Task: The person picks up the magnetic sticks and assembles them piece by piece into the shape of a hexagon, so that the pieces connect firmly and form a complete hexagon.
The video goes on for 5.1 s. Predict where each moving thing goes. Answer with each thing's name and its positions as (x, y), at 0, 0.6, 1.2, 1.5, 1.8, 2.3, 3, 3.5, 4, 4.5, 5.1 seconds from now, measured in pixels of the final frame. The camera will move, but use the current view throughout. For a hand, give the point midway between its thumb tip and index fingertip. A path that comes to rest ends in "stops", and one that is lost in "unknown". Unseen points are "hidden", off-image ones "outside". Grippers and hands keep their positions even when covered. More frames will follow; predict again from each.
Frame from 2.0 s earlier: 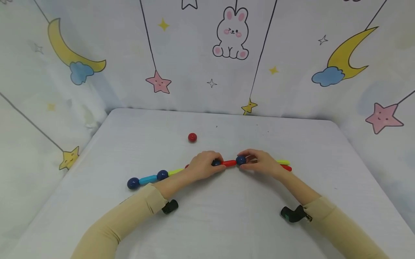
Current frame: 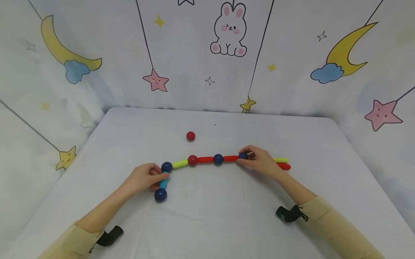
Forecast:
chain of magnetic sticks and balls: (193, 160) (193, 154) (192, 152) (192, 152) (190, 151) stops
dark blue magnetic ball: (243, 156) (243, 157) (241, 155) (241, 153) (240, 152) (238, 151) (237, 153) (236, 155) (235, 157) stops
left hand: (166, 176) (174, 181) (187, 188) (193, 198) (194, 197) (194, 197) (194, 198) (194, 198) (194, 198) (201, 192) (240, 160)
right hand: (241, 158) (240, 158) (239, 157) (237, 156) (235, 154) (234, 154) (233, 155) (232, 158) (231, 159) (231, 160) (254, 159)

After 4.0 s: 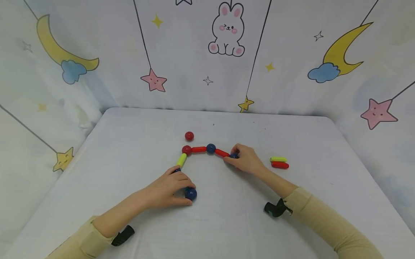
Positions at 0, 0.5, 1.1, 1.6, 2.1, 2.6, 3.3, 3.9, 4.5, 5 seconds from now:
chain of magnetic sticks and balls: (187, 150) (187, 150) (187, 150) (186, 149) (185, 150) (184, 150) (183, 150) (180, 150) (169, 154) (170, 153)
dark blue magnetic ball: (234, 156) (234, 158) (234, 158) (234, 158) (233, 158) (230, 158) (230, 159) (226, 162) (215, 164) (215, 164)
yellow magnetic stick: (278, 159) (278, 159) (278, 159) (277, 158) (248, 163) (238, 169) (237, 171) (234, 173) (223, 174) (223, 174)
red magnetic ball: (189, 136) (189, 136) (189, 136) (189, 136) (189, 136) (189, 136) (189, 136) (189, 136) (189, 136) (201, 138)
left hand: (193, 197) (200, 191) (239, 160) (239, 159) (237, 160) (235, 160) (236, 165) (233, 169) (222, 170) (222, 170)
right hand: (230, 158) (230, 159) (253, 158) (277, 158) (251, 163) (241, 169) (240, 169) (233, 148) (195, 135) (201, 138)

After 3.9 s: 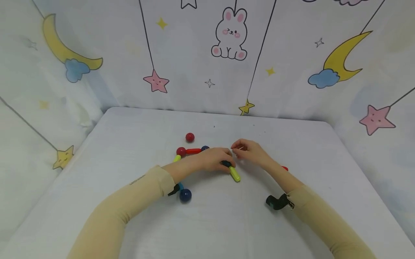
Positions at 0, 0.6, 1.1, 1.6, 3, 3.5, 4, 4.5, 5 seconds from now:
chain of magnetic sticks and balls: (181, 151) (170, 154) stops
dark blue magnetic ball: (226, 163) (216, 165) (216, 165) (217, 164) (220, 158) hidden hidden hidden hidden
yellow magnetic stick: (235, 174) (225, 176) (224, 175) (226, 174) (230, 165) stops
red magnetic ball: (190, 137) (190, 137) (202, 139) (239, 160) (240, 173) stops
red magnetic stick: (285, 168) (285, 168) (285, 168) (285, 168) (285, 168) (281, 168) (269, 173) (249, 181) (245, 181)
left hand: (234, 170) (222, 172) (223, 172) (224, 171) (228, 164) (238, 172) stops
right hand: (234, 150) (196, 137) (201, 140) (238, 160) (251, 172) (277, 169) (269, 176) (248, 184) (247, 184)

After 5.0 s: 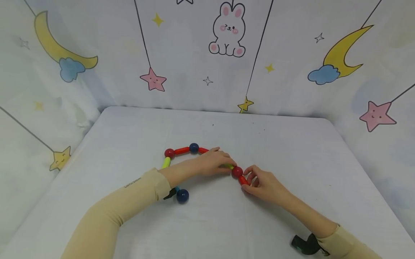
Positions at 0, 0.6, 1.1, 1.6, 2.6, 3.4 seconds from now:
chain of magnetic sticks and balls: (169, 153) (170, 154) (173, 157) (179, 162) (185, 159) (199, 156)
dark blue magnetic ball: hidden (217, 155) (220, 157) (223, 158) (222, 159) (232, 149)
yellow magnetic stick: (230, 166) (226, 164) (230, 165) (228, 166) (227, 170) (238, 157)
red magnetic stick: (244, 182) (245, 187) (237, 188) (228, 189) (223, 191) (240, 178)
left hand: (235, 171) (195, 192) (196, 200) (213, 201) (187, 158) (200, 160)
right hand: (246, 183) (242, 184) (239, 186) (231, 190) (229, 172) (241, 159)

